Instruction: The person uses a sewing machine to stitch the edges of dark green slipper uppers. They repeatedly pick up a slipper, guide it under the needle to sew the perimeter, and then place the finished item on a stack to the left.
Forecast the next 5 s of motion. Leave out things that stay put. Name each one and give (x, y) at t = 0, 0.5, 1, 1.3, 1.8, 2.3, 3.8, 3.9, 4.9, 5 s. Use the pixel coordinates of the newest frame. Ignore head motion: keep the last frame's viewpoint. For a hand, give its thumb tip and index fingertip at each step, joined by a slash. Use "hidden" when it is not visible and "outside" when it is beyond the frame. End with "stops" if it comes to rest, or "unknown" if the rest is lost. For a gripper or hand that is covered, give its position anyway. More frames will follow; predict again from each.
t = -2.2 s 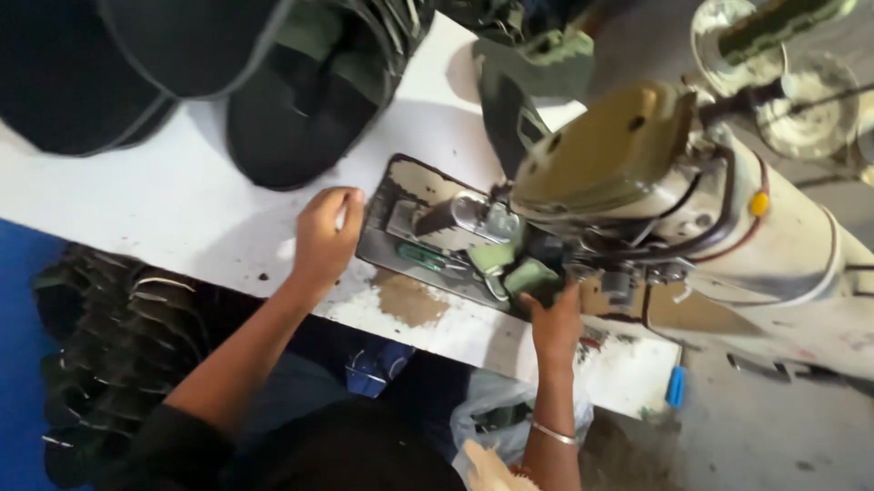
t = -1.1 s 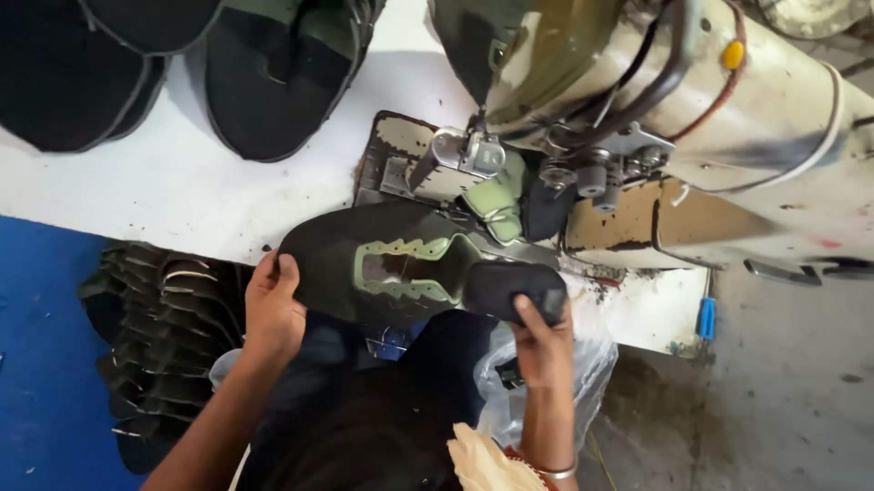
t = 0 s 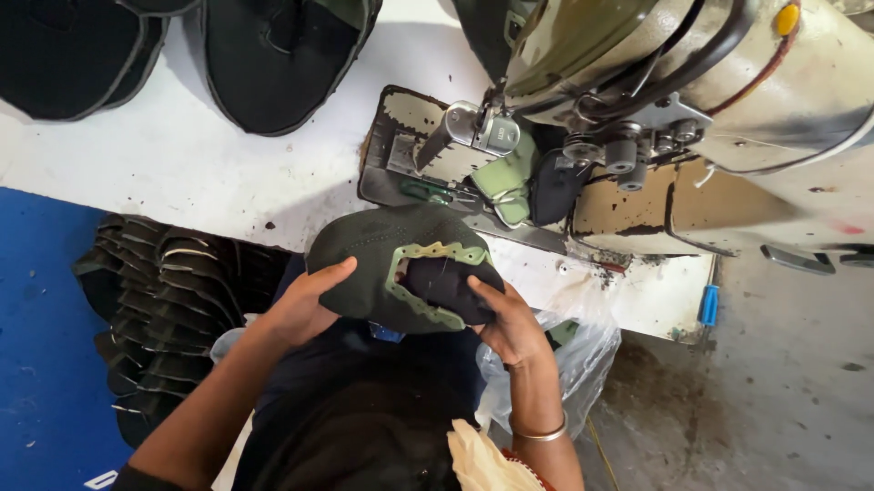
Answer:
dark green shoe upper: (393, 269) (398, 266) (396, 268) (407, 264) (477, 177) (483, 140) (487, 123) (489, 122) (503, 107) (506, 106)
black and green shoe tongue: (451, 286) (443, 283) (441, 285) (449, 286) (516, 218) (518, 187) (515, 158) (517, 156) (524, 136) (529, 134)
left hand: (351, 260)/(380, 254) (357, 259)/(385, 254) (362, 262)/(385, 254) (371, 258)/(391, 247) (439, 172)/(448, 161) (452, 119)/(465, 108) (467, 173)/(467, 156) (469, 169)/(466, 149) (479, 150)/(473, 131) (480, 147)/(472, 125)
right hand: (474, 280)/(462, 266) (465, 274)/(454, 256) (463, 271)/(449, 257) (496, 262)/(459, 256) (567, 205)/(531, 194) (593, 173)/(572, 160) (729, 242)/(757, 258) (730, 240)/(757, 255) unknown

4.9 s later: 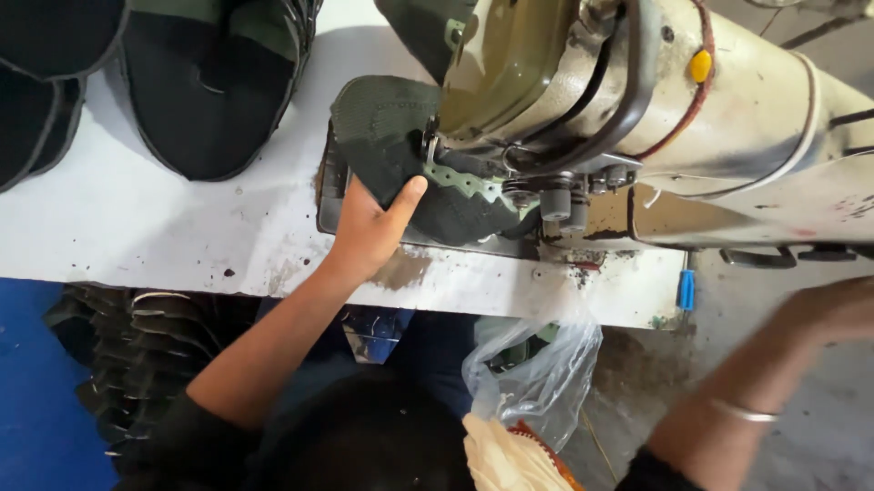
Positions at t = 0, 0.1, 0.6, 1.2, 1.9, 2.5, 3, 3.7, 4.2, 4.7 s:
dark green shoe upper: (417, 161) (419, 161) (419, 162) (403, 75) (417, 39) stops
dark green shoe upper: (212, 85) (212, 85) (212, 85) (212, 85) (215, 65) (296, 281) (330, 284) (341, 297) (345, 296) (354, 300)
black and green shoe tongue: hidden hidden hidden (510, 210) (529, 222) (488, 304) (435, 301) (394, 317) stops
left hand: (420, 184)/(412, 162) (420, 181)/(410, 155) (408, 153)/(416, 148) (394, 87)/(371, 74) (199, 173)/(177, 138) (181, 298)/(185, 276) (260, 297)/(262, 271) (286, 312)/(317, 293) (292, 313)/(320, 291) (297, 313)/(322, 290)

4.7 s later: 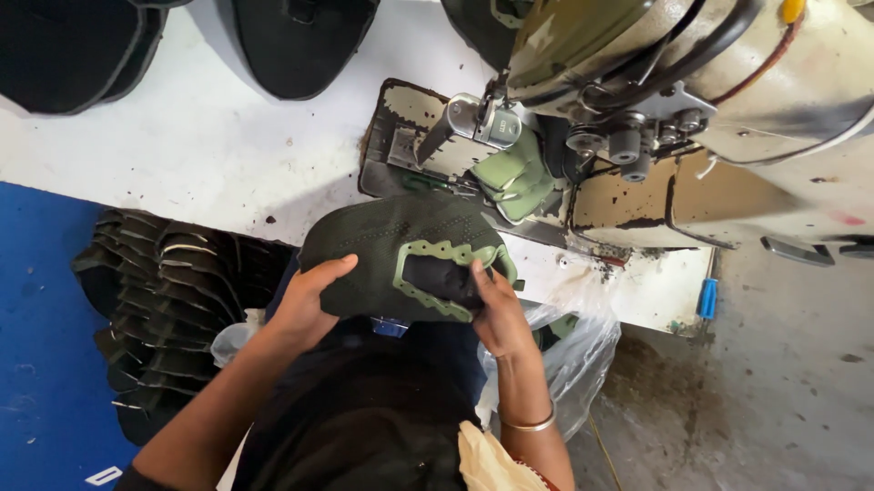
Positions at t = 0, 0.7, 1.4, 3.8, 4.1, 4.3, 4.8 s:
dark green shoe upper: (400, 259) (479, 153) (490, 125) (521, 81) (521, 86) (506, 93) (497, 26)
black and green shoe tongue: (442, 280) (526, 195) (524, 162) (547, 117) hidden hidden hidden
left hand: (350, 261)/(372, 245) (431, 154)/(446, 142) (450, 137)/(463, 121) (491, 137)/(483, 113) (478, 94)/(476, 87) (467, 113)/(478, 120) (477, 64)/(464, 42)
right hand: (480, 263)/(457, 257) (577, 180)/(545, 173) (591, 151)/(559, 141) unknown

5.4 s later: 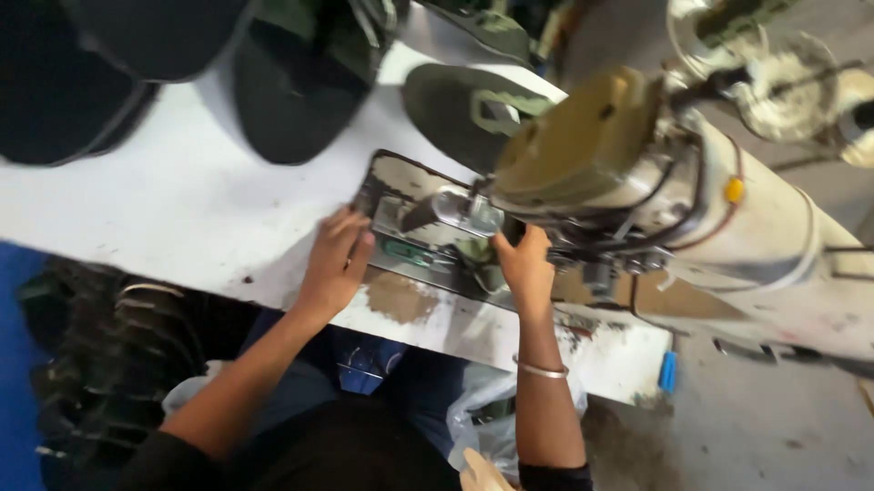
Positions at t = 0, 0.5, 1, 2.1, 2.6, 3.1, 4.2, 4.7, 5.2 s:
dark green shoe upper: (57, 93) outside (265, 248) (369, 331) (373, 335) (440, 281) (437, 216) (443, 216) (447, 209)
black and green shoe tongue: (508, 235) (512, 272) (517, 342) (412, 348) (410, 353) (475, 314) (483, 236) (488, 233) (495, 224)
left hand: (368, 234)/(364, 218) (153, 94)/(123, 33) (107, 300)/(121, 302) (318, 328)/(349, 318) (322, 329)/(341, 311) (388, 272)/(400, 259) (432, 246)/(429, 224) (433, 246)/(433, 234) (444, 227)/(437, 202)
right hand: (495, 236)/(526, 220) (540, 291)/(547, 277) (532, 362)/(538, 336) (431, 344)/(423, 326) (440, 341)/(424, 327) (517, 308)/(502, 288) (644, 310)/(655, 312) (623, 314)/(625, 331) (670, 302)/(664, 318)

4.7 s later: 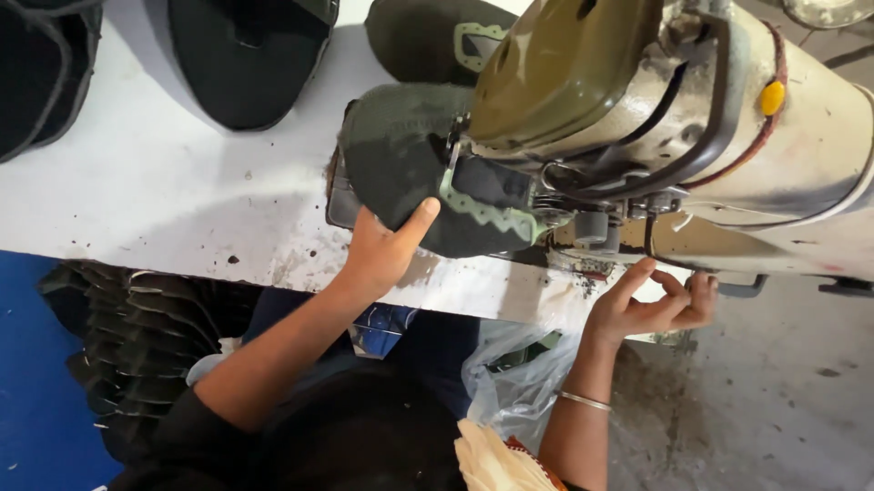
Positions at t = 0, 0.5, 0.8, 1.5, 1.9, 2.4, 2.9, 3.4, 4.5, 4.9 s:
dark green shoe upper: (437, 170) (440, 161) (446, 149) (452, 154) (449, 165) (441, 45) (431, 60) (431, 51) stops
dark green shoe upper: (30, 82) (30, 82) (30, 82) (30, 82) (30, 82) (30, 82) (30, 82) (30, 82) (175, 292) (346, 289)
black and green shoe tongue: hidden hidden hidden hidden hidden hidden hidden (533, 203) (496, 306) (472, 304)
left hand: (430, 206)/(430, 191) (440, 183)/(430, 155) (444, 171)/(438, 149) (445, 162)/(436, 139) (435, 149)/(443, 148) (431, 63)/(439, 55) (422, 83)/(387, 48) (311, 195)/(308, 179) (101, 347)/(81, 332) (274, 290)/(278, 268)
right hand: (654, 260)/(657, 279) (709, 243)/(702, 261) (671, 253)/(678, 265) (810, 267)/(830, 268) outside unknown

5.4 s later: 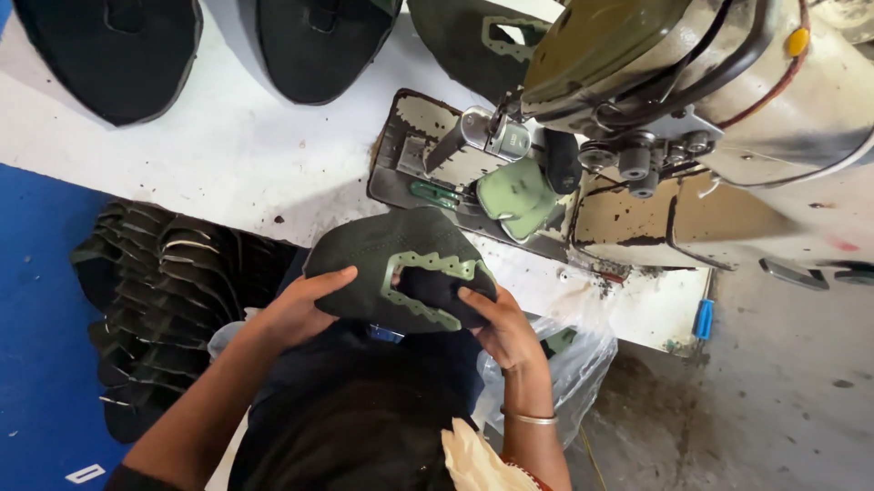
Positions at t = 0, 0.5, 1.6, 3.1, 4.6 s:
dark green shoe upper: (393, 270) (397, 271) (424, 270) (466, 165) (490, 149)
black and green shoe tongue: (445, 293) (440, 290) (464, 291) (504, 193) (532, 156)
left hand: (352, 270)/(382, 263) (358, 276)/(380, 264) (390, 260)/(402, 246) (475, 190)/(473, 171) (484, 161)/(475, 129)
right hand: (465, 292)/(454, 273) (458, 284)/(448, 265) (509, 273)/(482, 261) (575, 210)/(570, 202) (723, 262)/(757, 265)

